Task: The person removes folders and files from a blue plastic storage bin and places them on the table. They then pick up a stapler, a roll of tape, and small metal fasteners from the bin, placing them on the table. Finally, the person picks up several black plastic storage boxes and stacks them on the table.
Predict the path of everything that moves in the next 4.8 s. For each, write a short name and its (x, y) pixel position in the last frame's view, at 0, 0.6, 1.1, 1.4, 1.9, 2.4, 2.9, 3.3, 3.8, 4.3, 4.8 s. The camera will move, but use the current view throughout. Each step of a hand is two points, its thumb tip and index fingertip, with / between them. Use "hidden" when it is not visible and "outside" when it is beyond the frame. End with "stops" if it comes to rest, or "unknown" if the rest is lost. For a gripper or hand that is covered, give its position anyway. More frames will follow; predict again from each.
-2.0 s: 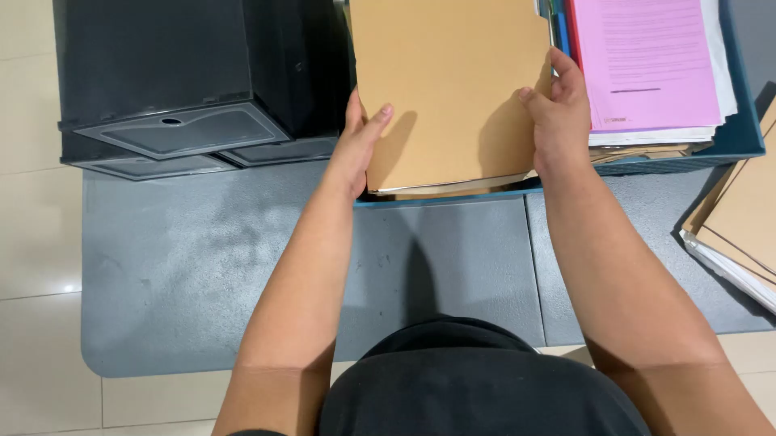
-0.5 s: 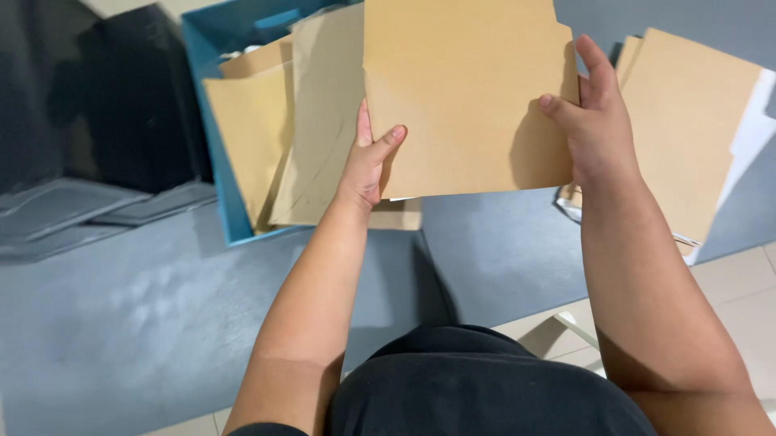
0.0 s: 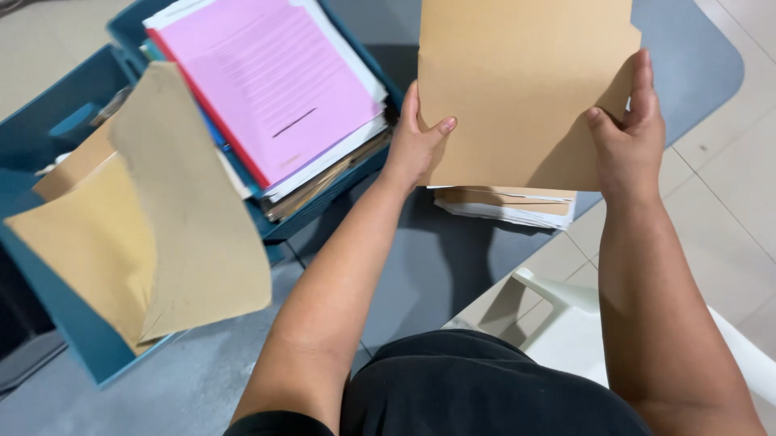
tan manila folder: (527, 73) (508, 108) (469, 271) (469, 271) (469, 271) (469, 271) (469, 271) (469, 271) (469, 271) hidden hidden
worn beige envelope: (188, 212) (188, 212) (188, 212) (196, 218) (164, 208) (229, 196) (490, 108) (495, 132) (333, 291) stops
stack of yellow-brown envelopes and papers: (91, 248) (91, 248) (91, 248) (91, 248) (91, 248) (91, 248) (91, 248) (91, 248) (91, 248) (176, 234) (171, 234)
left hand: (456, 121)/(426, 77) (474, 150)/(449, 118) (332, 216)/(314, 180) (216, 267)/(199, 250) (180, 270)/(163, 251) (196, 234)/(177, 202) (392, 156)/(395, 124) (433, 184)/(430, 157) (332, 201)/(328, 183) (207, 273)/(176, 262) (196, 263)/(189, 259)
right hand: (593, 117)/(643, 57) (540, 135)/(555, 105) (330, 195)/(331, 181) (287, 245)/(257, 197) (280, 226)/(255, 179) (390, 191)/(373, 140) (584, 151)/(597, 94) (572, 166)/(584, 120) (356, 196)/(338, 166) (258, 219)/(289, 196) (261, 226)/(277, 213)

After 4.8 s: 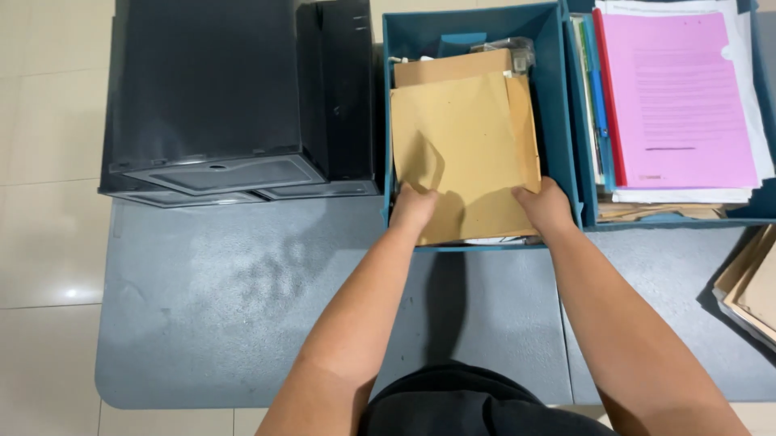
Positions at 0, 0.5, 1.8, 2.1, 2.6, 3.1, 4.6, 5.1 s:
stack of yellow-brown envelopes and papers: (463, 157) (457, 150) (489, 113) (527, 93) (579, 143) (578, 142) outside outside
left hand: (434, 191)/(417, 185) (427, 180)/(394, 170) (435, 169)/(423, 143) (458, 144)/(443, 115) (498, 172)/(479, 175) (490, 165)/(476, 163) outside outside
right hand: (514, 190)/(526, 185) (499, 193)/(530, 184) (542, 165)/(562, 139) (586, 140)/(613, 111) (637, 193)/(661, 168) (628, 196)/(645, 174) outside outside

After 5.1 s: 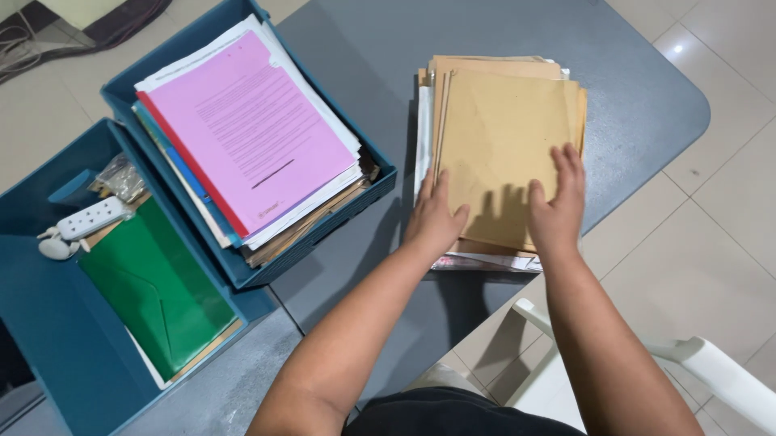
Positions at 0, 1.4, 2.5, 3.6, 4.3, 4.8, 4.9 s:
stack of yellow-brown envelopes and papers: (506, 157) (425, 234) stops
green plastic envelope with brown folder: (158, 288) (199, 268) (151, 299) (185, 280) (509, 173) stops
left hand: (466, 207)/(442, 168) (195, 294)/(192, 297) (125, 342)/(106, 318) (164, 367)/(121, 339) (450, 223)/(417, 185) (451, 221)/(422, 191) (452, 231)/(431, 194)
right hand: (536, 183)/(553, 151) (253, 280)/(278, 243) (234, 279)/(251, 278) (284, 302)/(305, 281) (562, 220)/(577, 221) (548, 216)/(584, 194) (520, 209)/(543, 184)

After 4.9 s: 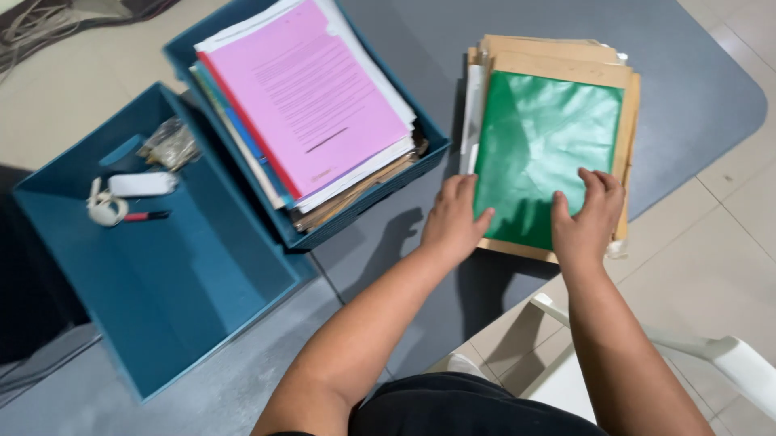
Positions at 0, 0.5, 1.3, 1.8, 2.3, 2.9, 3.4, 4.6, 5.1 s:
blue plastic storage bin: (158, 242) (191, 226) (184, 275) stops
white power strip: (142, 184) (142, 184) (142, 184) (203, 210) (220, 219) (196, 212) (177, 236) (395, 232) (389, 249)
red and black marker: (147, 216) (147, 216) (147, 216) hidden hidden (223, 222) (211, 250) (411, 238) (401, 259)
clear plastic bag of metal hardware: (170, 144) (170, 144) (170, 144) (206, 188) (218, 195) (223, 209) (206, 242) (426, 235) (419, 250)
left hand: (490, 212)/(472, 176) (298, 288)/(290, 282) (209, 269)/(199, 254) (211, 222)/(206, 193) (231, 234)/(222, 215) (235, 212)/(234, 213) (228, 251)/(205, 230) (423, 248)/(400, 242) (411, 265)/(385, 250)
right hand: (557, 195)/(582, 172) (299, 281)/(284, 261) (224, 252)/(228, 227) (247, 198)/(226, 160) (261, 207)/(244, 177) (238, 216)/(244, 206) (220, 256)/(224, 223) (429, 256)/(422, 234) (418, 261)/(417, 249)

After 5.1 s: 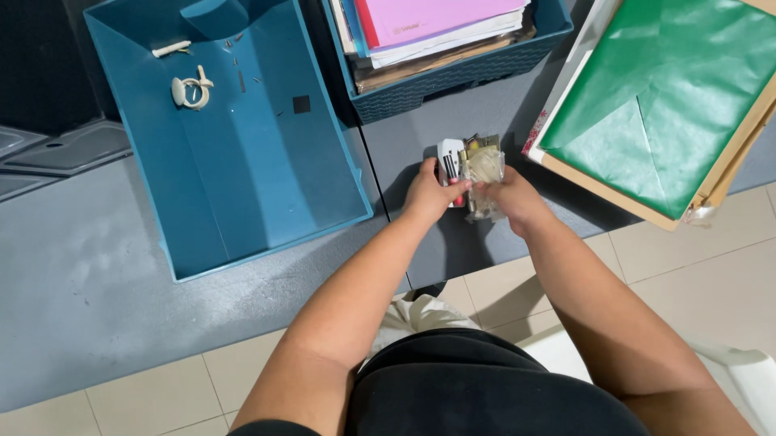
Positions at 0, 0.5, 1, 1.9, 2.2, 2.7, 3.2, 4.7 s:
red and black marker: (455, 182) (433, 168) (463, 174) (517, 186) stops
clear plastic bag of metal hardware: (484, 172) (470, 175) (516, 182) stops
white plastic ring clamp: (190, 91) (190, 91) (190, 91) (207, 74) (222, 74) (222, 74) (250, 155) hidden
small white plastic stick: (171, 48) (171, 48) (171, 48) (171, 48) (187, 47) (232, 108) (260, 175) (293, 190)
small black square piece: (301, 104) (301, 104) (301, 104) hidden hidden hidden hidden (321, 133)
left hand: (470, 186)/(441, 167) (447, 176)/(426, 163) (403, 145)/(400, 121) (255, 94)/(226, 78) (240, 72)/(229, 54) (242, 90)/(237, 73) (282, 150)/(286, 139) (285, 165)/(286, 159)
right hand: (479, 185)/(478, 173) (477, 183)/(497, 149) (411, 156)/(403, 119) (289, 114)/(283, 95) (285, 82)/(272, 56) (281, 73)/(267, 56) (286, 153)/(290, 142) (333, 143)/(332, 129)

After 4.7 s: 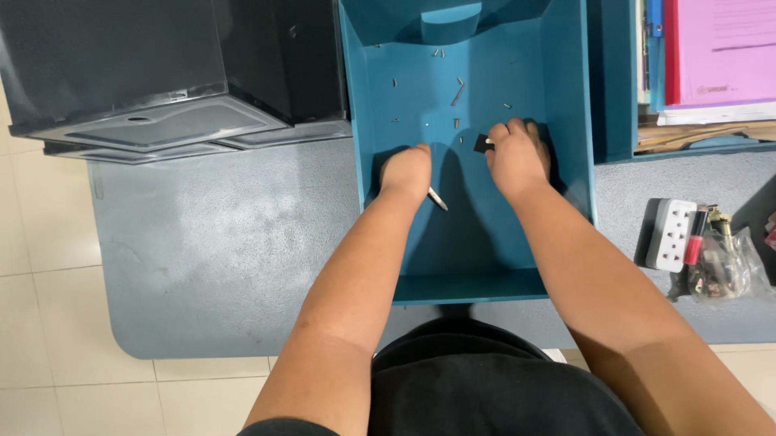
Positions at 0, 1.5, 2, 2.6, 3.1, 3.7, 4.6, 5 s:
white plastic ring clamp: hidden (505, 197) (527, 190) (669, 192) (637, 201) (619, 216) (619, 216) hidden
small white plastic stick: (436, 199) (455, 199) (470, 166) (635, 128) (615, 171) (602, 201) (602, 201) hidden
small black square piece: (483, 143) (480, 178) (506, 159) hidden hidden hidden hidden hidden
small metal screws: (455, 99) (455, 99) (455, 99) (455, 99) (455, 99) (455, 99) (440, 88) (438, 141)
left hand: (417, 165)/(418, 158) (442, 203)/(439, 187) (466, 176)/(460, 169) (653, 134)/(638, 133) (623, 181)/(603, 173) (622, 158)/(616, 154) (420, 125)/(402, 104) (396, 89)/(378, 67)
right hand: (491, 155)/(495, 140) (482, 177)/(472, 160) (512, 156)/(514, 150) (661, 142)/(650, 143) (631, 182)/(620, 181) (647, 162)/(637, 155) (465, 133)/(459, 104) (431, 101)/(416, 76)

